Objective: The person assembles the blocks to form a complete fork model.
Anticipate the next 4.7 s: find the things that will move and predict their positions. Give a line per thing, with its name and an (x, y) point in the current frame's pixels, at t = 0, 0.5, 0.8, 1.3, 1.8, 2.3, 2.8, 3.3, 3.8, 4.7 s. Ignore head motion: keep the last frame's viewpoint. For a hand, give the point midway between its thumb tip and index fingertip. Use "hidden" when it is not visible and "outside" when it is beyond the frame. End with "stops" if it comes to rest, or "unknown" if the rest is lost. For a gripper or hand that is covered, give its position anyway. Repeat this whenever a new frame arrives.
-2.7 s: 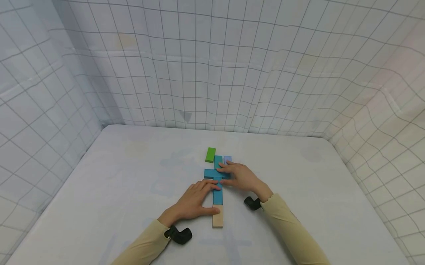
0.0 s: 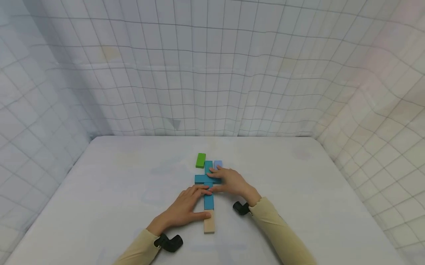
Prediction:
left hand: (205, 203) (198, 189) (193, 163) (195, 156) (192, 159) (187, 160) (187, 162) (189, 163) unknown

